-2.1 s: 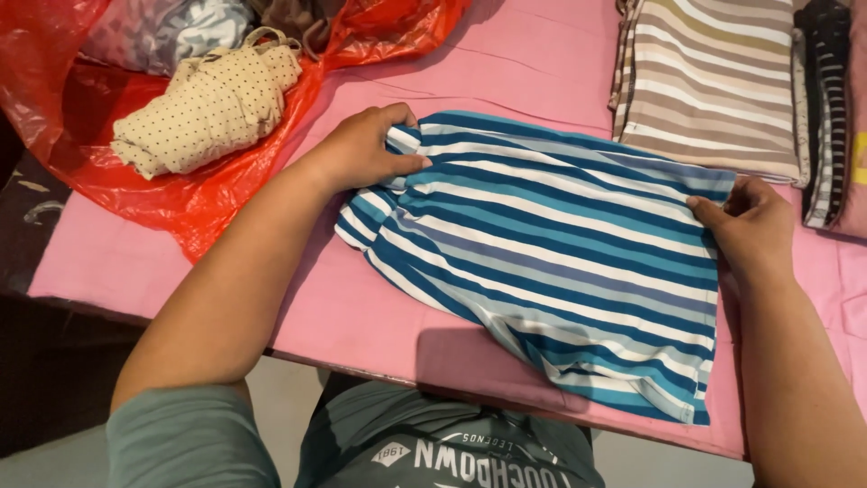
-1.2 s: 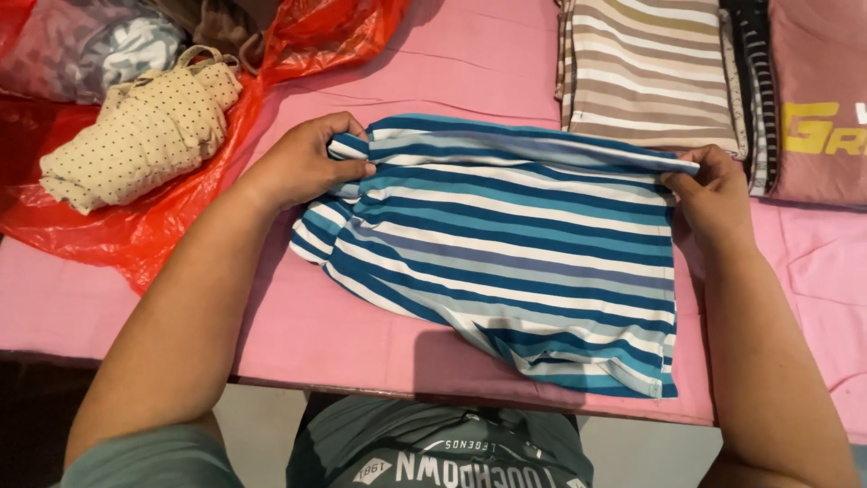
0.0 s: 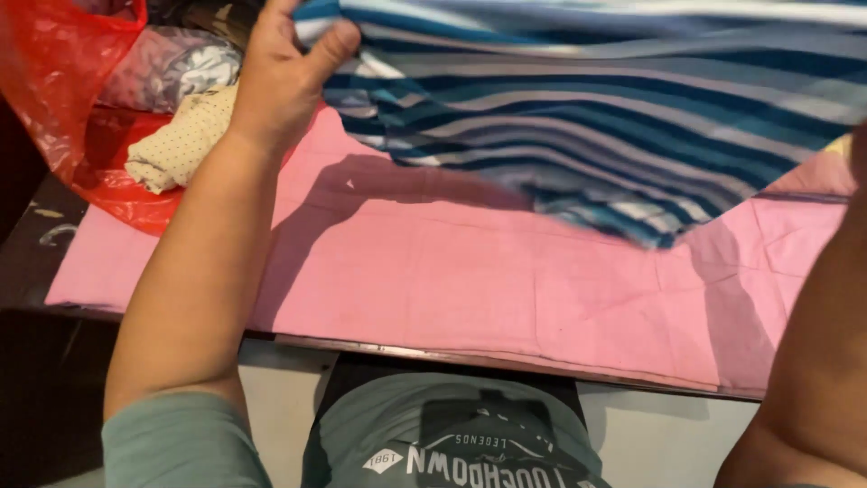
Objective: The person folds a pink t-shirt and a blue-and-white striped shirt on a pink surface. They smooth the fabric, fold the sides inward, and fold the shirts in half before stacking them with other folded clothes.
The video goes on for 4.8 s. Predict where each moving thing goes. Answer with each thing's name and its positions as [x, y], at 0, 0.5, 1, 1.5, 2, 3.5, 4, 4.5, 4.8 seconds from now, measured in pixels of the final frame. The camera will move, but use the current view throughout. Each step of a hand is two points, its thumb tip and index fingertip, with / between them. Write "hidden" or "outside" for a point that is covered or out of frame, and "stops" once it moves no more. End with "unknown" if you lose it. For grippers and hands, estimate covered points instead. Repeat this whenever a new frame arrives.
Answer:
blue-and-white striped garment: [576, 108] [569, 216] [532, 223] [528, 219] [522, 218] [515, 203] [512, 195] stops
left hand: [354, 34]/outside [361, 97]/[356, 83] [384, 120]/[382, 114] [390, 120]/[371, 100] [387, 181]/[363, 122] [551, 320]/[558, 307] [558, 260]/[552, 249] [545, 241]/[544, 228] [562, 269]/[568, 230]

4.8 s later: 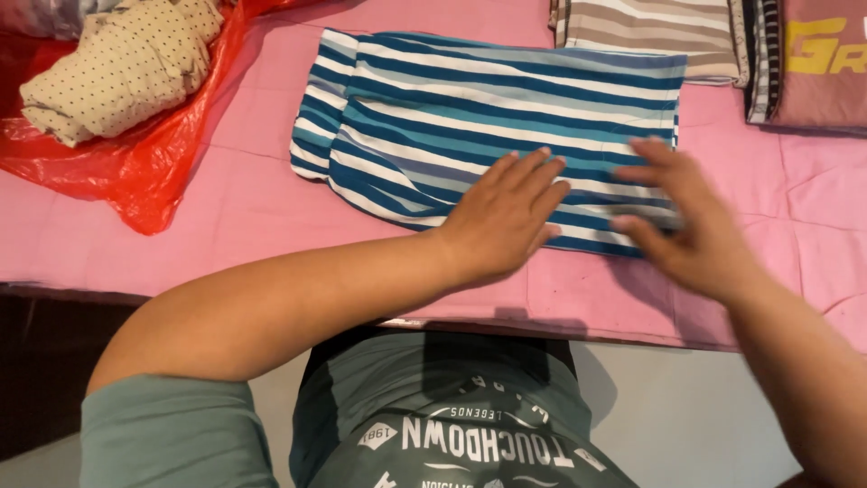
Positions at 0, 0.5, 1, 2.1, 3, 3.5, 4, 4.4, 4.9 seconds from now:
blue-and-white striped garment: [494, 138] [498, 138] [500, 144] [500, 144] [500, 138] [507, 139] [430, 137] [415, 136] [413, 133]
left hand: [555, 227]/[563, 182] [542, 235]/[539, 169] [459, 199]/[418, 116] [523, 144]/[533, 94] [539, 207]/[555, 162] [520, 154]/[537, 107] [308, 19]/[337, 15] [300, 24]/[326, 26] [346, 60]/[344, 45]
right hand: [616, 230]/[619, 173] [602, 236]/[610, 175] [617, 229]/[627, 162] [704, 138]/[700, 142] [666, 197]/[656, 180] [676, 154]/[667, 117] [387, 118]/[431, 36] [370, 124]/[405, 46] [367, 135]/[350, 109]

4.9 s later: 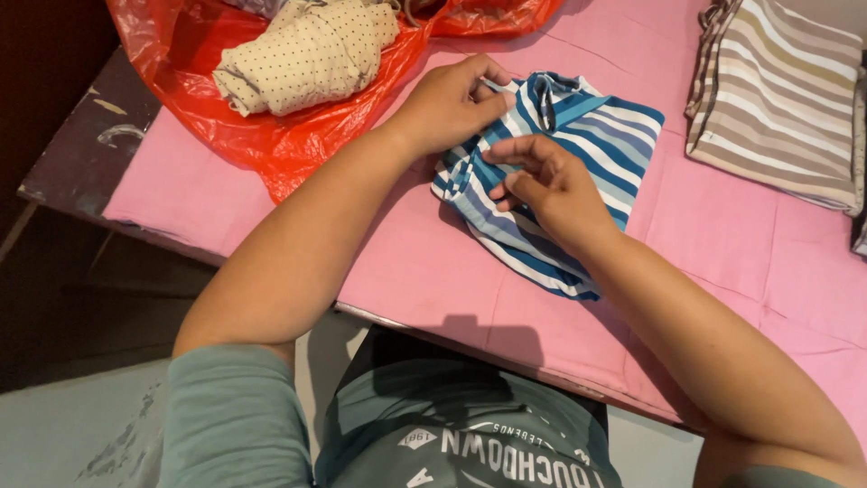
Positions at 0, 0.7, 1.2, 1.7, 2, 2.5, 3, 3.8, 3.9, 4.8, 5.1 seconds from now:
left hand: [512, 102]/[509, 87] [506, 157]/[500, 102] [509, 141]/[505, 102] [528, 171]/[543, 97] [510, 246]/[530, 114] [502, 252]/[526, 112] [525, 239]/[530, 113] [542, 183]/[524, 107] [532, 165]/[519, 100] [516, 162]/[467, 121] [498, 164]/[508, 72]
right hand: [509, 175]/[500, 146] [577, 56]/[564, 60] [565, 59]/[572, 57] [555, 99]/[567, 66] [578, 130]/[605, 90] [534, 267]/[552, 190] [524, 255]/[546, 176] [538, 241]/[551, 180] [550, 250]/[561, 190] [601, 216]/[604, 211] [600, 222]/[611, 177]

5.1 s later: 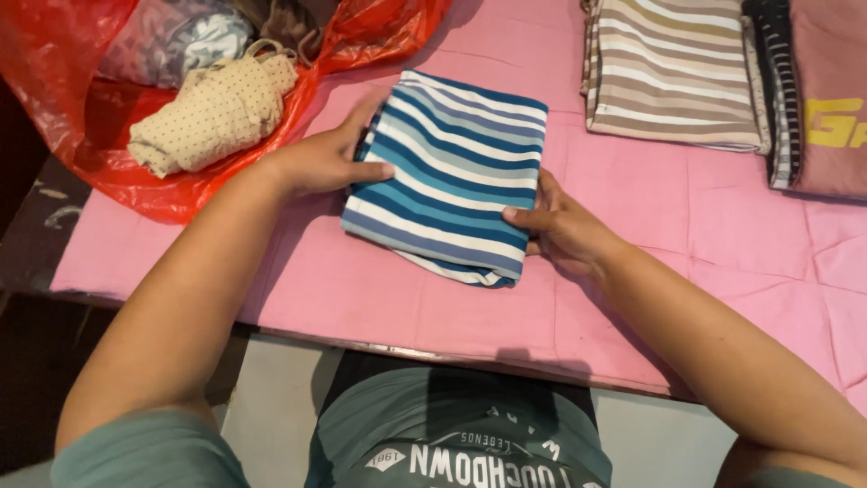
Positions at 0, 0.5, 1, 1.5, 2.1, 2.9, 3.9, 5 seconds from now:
blue-and-white striped garment: [450, 176] [463, 172] [591, 64] [648, 14] outside [696, 47] [684, 43] [672, 41]
left hand: [389, 177]/[384, 93] [398, 163]/[407, 96] outside outside outside [632, 65]/outside [651, 20]/[601, 13] [640, 24]/outside
right hand: [502, 210]/[514, 167] [511, 214]/[532, 144] [670, 125]/[675, 71] [644, 108]/[598, 100] outside [756, 105]/[753, 72] [719, 81]/[713, 71] [731, 31]/outside

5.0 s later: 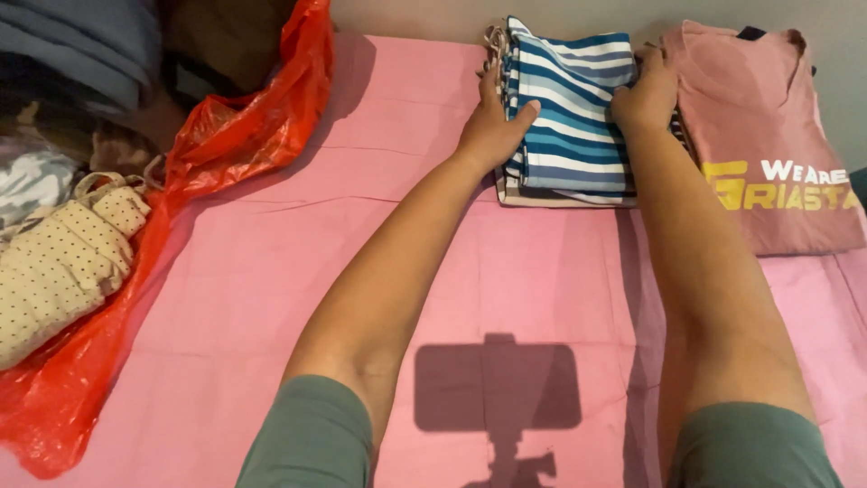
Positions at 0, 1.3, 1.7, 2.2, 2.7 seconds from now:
left hand: [538, 103]/[496, 64] [521, 96]/[515, 59] [510, 80]/[512, 77] [479, 92]/[486, 62] [269, 61]/[233, 27]
right hand: [627, 88]/[636, 52] [498, 117]/[519, 84] [495, 133]/[511, 98] [482, 143]/[494, 108] [482, 149]/[507, 101]

